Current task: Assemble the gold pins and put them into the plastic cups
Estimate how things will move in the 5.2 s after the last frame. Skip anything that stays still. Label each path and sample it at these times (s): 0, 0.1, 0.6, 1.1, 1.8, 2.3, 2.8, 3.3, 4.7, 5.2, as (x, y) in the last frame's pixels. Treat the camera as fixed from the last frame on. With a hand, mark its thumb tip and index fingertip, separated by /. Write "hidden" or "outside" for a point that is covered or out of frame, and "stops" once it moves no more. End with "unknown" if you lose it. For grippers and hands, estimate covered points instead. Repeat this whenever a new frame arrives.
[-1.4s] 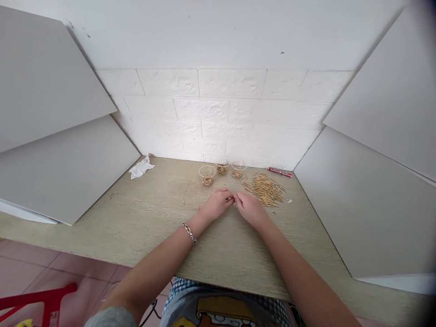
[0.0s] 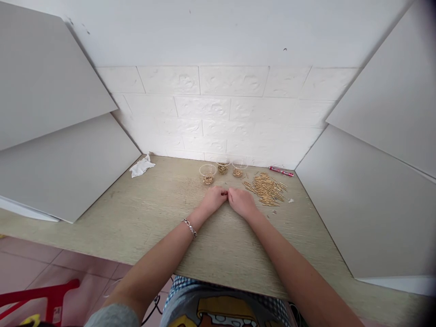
gold pin: hidden hidden hidden (230, 192) (235, 196) (241, 184) (243, 182) (243, 184) (233, 186) (233, 187)
left hand: (227, 196)/(227, 202) (226, 196)/(227, 201) (225, 195)/(227, 201) (229, 195)/(230, 199) (232, 198)/(233, 197) (232, 195)/(233, 194) (235, 197)/(235, 198) (232, 196)/(232, 197) (233, 185)/(230, 194) (233, 187)/(232, 196)
right hand: (230, 193)/(231, 196) (230, 193)/(230, 196) (230, 193)/(230, 196) (232, 191)/(232, 198) (239, 185)/(240, 195) (243, 184)/(239, 185) (245, 183)/(241, 183) (242, 186)/(243, 194) (235, 188)/(237, 196) (234, 190)/(238, 195)

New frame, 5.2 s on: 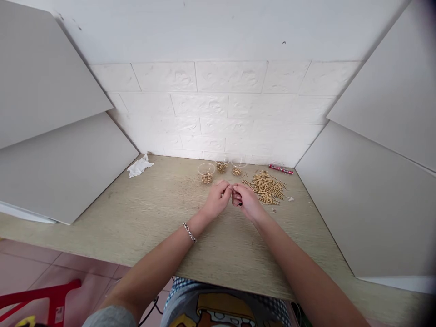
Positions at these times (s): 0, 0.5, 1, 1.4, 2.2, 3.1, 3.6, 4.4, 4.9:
gold pin: (232, 186) (231, 186) (220, 179) (229, 185) (230, 186) (229, 186) (227, 185) (223, 182) (224, 183)
left hand: (232, 186)/(231, 196) (230, 184)/(228, 194) (220, 177)/(218, 187) (228, 183)/(227, 193) (230, 185)/(230, 194) (231, 185)/(226, 202) (230, 183)/(222, 202) (222, 179)/(221, 183) (224, 183)/(225, 183)
right hand: (233, 189)/(237, 194) (232, 188)/(237, 194) (240, 185)/(241, 192) (233, 189)/(229, 186) (233, 190)/(229, 189) (226, 195)/(230, 202) (228, 192)/(229, 203) (271, 180)/(268, 179) (271, 182)/(269, 184)

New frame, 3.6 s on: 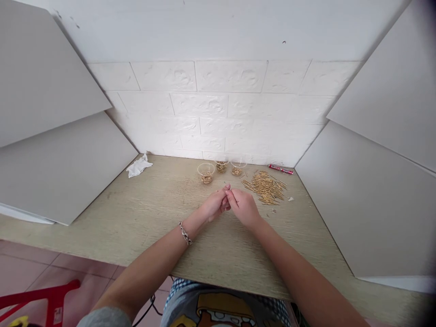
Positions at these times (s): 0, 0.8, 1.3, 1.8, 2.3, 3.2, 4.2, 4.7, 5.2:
left hand: (230, 183)/(222, 202) (221, 179)/(220, 183) (223, 183)/(225, 183) (220, 183)/(221, 185) (224, 185)/(224, 187) (225, 199)/(228, 194) (228, 188)/(230, 185) (225, 183)/(225, 186) (226, 184)/(225, 183)
right hand: (227, 192)/(229, 203) (271, 180)/(267, 179) (271, 182)/(268, 184) (238, 186)/(238, 185) (224, 198)/(221, 198) (232, 199)/(232, 202) (236, 187)/(235, 190) (249, 187)/(247, 188) (260, 185)/(258, 186)

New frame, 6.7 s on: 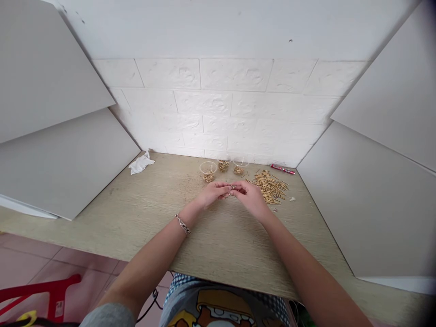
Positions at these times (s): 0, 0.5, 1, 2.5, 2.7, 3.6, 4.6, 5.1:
left hand: (234, 189)/(236, 190) (234, 188)/(235, 192) (234, 187)/(235, 189) (232, 188)/(234, 191) (233, 188)/(234, 192) (235, 190)/(237, 193) (233, 185)/(234, 191) (226, 178)/(230, 184)
right hand: (232, 192)/(230, 186) (230, 192)/(229, 186) (230, 193)/(228, 184) (230, 193)/(229, 182) (230, 194)/(229, 182) (236, 183)/(232, 195) (231, 195)/(230, 184) (231, 194)/(230, 183)

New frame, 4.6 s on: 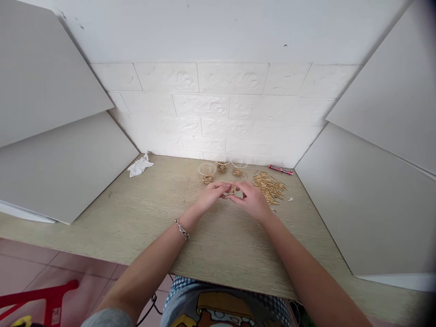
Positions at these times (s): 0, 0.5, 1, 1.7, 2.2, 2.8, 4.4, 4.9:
left hand: (232, 186)/(233, 192) (225, 180)/(229, 186) (222, 187)/(225, 187) (224, 191)/(225, 193) (226, 192)/(226, 194) (223, 187)/(224, 190) (228, 197)/(228, 191) (230, 204)/(229, 195)
right hand: (230, 196)/(229, 185) (230, 196)/(229, 185) (248, 189)/(248, 183) (263, 181)/(270, 181) (265, 182)/(275, 185) (264, 181)/(274, 185) unknown

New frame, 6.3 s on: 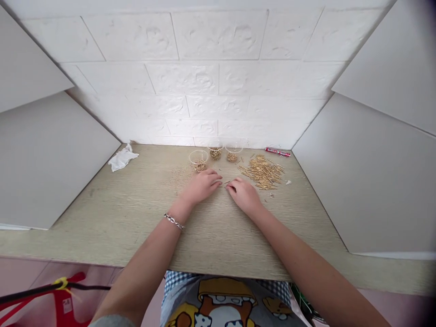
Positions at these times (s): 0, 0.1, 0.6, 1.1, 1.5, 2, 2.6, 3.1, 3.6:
gold pin: (228, 183) (228, 183) (242, 173) (244, 172) (241, 175) (233, 183) (229, 179) (231, 184) (232, 185)
left hand: (220, 182)/(223, 179) (222, 186)/(224, 186) (220, 184)/(220, 186) (219, 178)/(220, 181) (229, 182)/(230, 180) (234, 186)/(237, 189) (231, 182)/(231, 187) (232, 186)/(234, 188) (232, 186)/(233, 190)
right hand: (228, 186)/(227, 190) (229, 185)/(227, 188) (243, 173)/(242, 175) (243, 172)/(242, 175) (239, 173)/(237, 185) (234, 177)/(235, 190) (233, 179)/(228, 180) (231, 188)/(225, 187) (232, 187)/(227, 182)

